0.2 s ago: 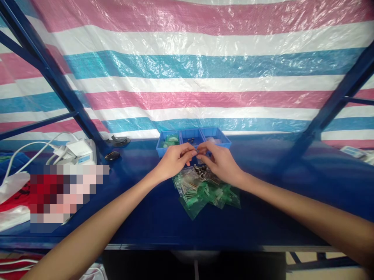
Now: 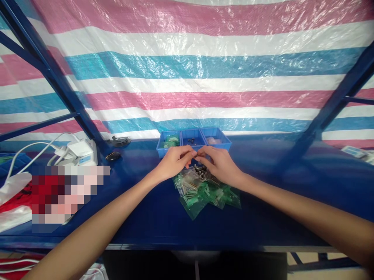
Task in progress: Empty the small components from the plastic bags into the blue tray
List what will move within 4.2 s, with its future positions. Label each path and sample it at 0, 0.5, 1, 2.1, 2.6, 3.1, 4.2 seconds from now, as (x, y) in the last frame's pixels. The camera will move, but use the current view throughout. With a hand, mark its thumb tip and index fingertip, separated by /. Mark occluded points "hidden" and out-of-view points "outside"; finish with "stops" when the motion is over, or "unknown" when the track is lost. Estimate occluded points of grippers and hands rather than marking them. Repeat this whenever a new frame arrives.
small clear plastic bag: hidden hidden hidden (196, 157) (200, 159) (201, 158) (202, 151)
left hand: (196, 152)/(194, 161) (192, 154)/(194, 154) (185, 157)/(187, 159) (199, 159)/(197, 155) (197, 154)/(198, 157) (204, 167)/(202, 152) (198, 155)/(201, 152)
right hand: (197, 156)/(199, 160) (198, 147)/(197, 152) (202, 149)/(198, 150) (204, 165)/(199, 159) (204, 157)/(203, 160) (205, 152)/(208, 160) (204, 154)/(199, 158)

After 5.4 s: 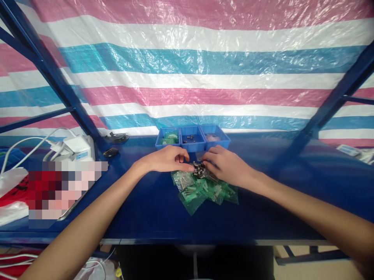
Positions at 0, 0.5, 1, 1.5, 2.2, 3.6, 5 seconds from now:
small clear plastic bag: hidden (190, 167) (193, 158) (200, 155) (198, 152) (197, 151) (208, 146)
left hand: (193, 170)/(190, 164) (190, 170)/(184, 169) (199, 152)/(196, 149) (200, 153)/(197, 155) (198, 157)/(199, 150) (199, 155)/(199, 143) (193, 164)/(196, 163)
right hand: (205, 161)/(204, 163) (198, 169)/(195, 170) (201, 165)/(196, 161) (202, 154)/(203, 160) (203, 150)/(203, 159) (203, 152)/(205, 159) (208, 153)/(203, 155)

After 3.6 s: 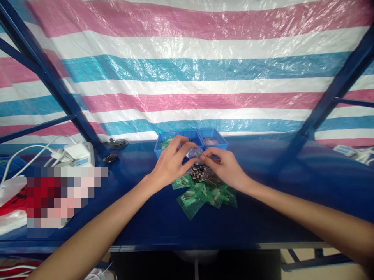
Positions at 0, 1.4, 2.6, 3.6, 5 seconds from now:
small clear plastic bag: (195, 155) (206, 150) hidden hidden hidden
small dark component: hidden hidden (194, 162) (200, 161) (201, 158)
left hand: (197, 159)/(197, 147) (192, 168)/(194, 167) (194, 162)/(193, 162) (201, 163)/(198, 161) (201, 162)/(200, 161)
right hand: (200, 156)/(203, 163) (206, 157)/(202, 159) (201, 164)/(195, 164) (202, 159)/(201, 165) (200, 158)/(198, 160)

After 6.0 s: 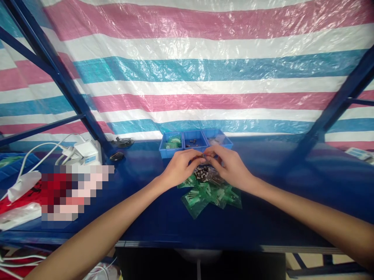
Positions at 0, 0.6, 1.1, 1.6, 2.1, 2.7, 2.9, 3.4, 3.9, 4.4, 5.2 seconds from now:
small dark component: (205, 156) (205, 157) (199, 136) hidden hidden hidden hidden hidden hidden hidden hidden
small green plastic bag: hidden hidden hidden hidden (185, 172) (184, 159) (189, 152) (199, 157) (199, 154) stops
left hand: (204, 159)/(205, 159) (204, 158)/(205, 157) (193, 153)/(197, 146) (197, 172)/(196, 165) (184, 183)/(192, 165) (181, 156)/(184, 160) (186, 148)/(194, 145) (197, 155)/(201, 144) (197, 163)/(204, 146) (196, 155)/(196, 153) (195, 160)/(202, 149)
right hand: (209, 157)/(204, 156) (206, 159)/(207, 164) (201, 135)/(200, 138) (200, 170)/(198, 174) (198, 175)/(192, 177) (198, 172)/(194, 170) (202, 165)/(197, 158) (202, 156)/(208, 164) (204, 153)/(213, 161) (205, 152)/(200, 150) (204, 154)/(203, 160)

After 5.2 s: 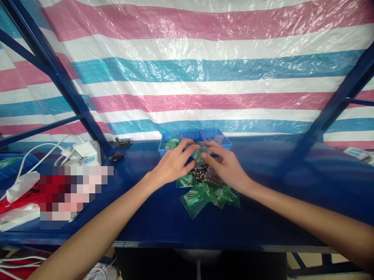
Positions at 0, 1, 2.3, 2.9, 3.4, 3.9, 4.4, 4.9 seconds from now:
small green plastic bag: (199, 153) (195, 150) (174, 143) stops
small clear plastic bag: hidden hidden (193, 165) (195, 165) (194, 163) (198, 157) (200, 155) (198, 154)
left hand: (194, 160)/(201, 149) (199, 157)/(198, 147) (171, 145)/(173, 144) (193, 169)/(194, 165) (186, 165)/(190, 166) (193, 156)/(198, 153) (197, 162)/(199, 151) (194, 154)/(198, 152)
right hand: (202, 154)/(202, 161) (207, 154)/(206, 146) (202, 160)/(201, 165) (202, 164)/(202, 170) (202, 165)/(200, 167) (203, 159)/(202, 163) (203, 153)/(207, 161) (200, 157)/(197, 156)

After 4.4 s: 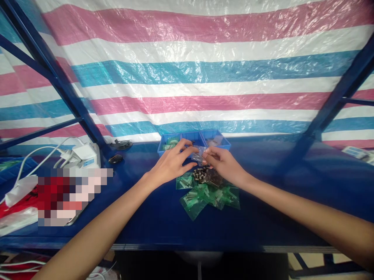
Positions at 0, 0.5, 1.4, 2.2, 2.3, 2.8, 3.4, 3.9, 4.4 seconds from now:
small clear plastic bag: (199, 156) (197, 155) (197, 153) (200, 158) (200, 160) (203, 158) (214, 136) (216, 141) (216, 141)
left hand: (196, 163)/(198, 153) (193, 155)/(197, 154) (194, 158)/(198, 148) (194, 158)/(190, 160) (194, 156)/(191, 158) (198, 165)/(196, 162) (193, 157)/(195, 151) (196, 171)/(197, 170) (195, 169)/(196, 172)
right hand: (202, 154)/(206, 162) (198, 158)/(196, 157) (201, 156)/(196, 155) (201, 157)/(203, 161) (201, 157)/(204, 162) (201, 156)/(198, 161) (220, 135)/(217, 134) (200, 168)/(201, 173) (201, 168)/(203, 173)

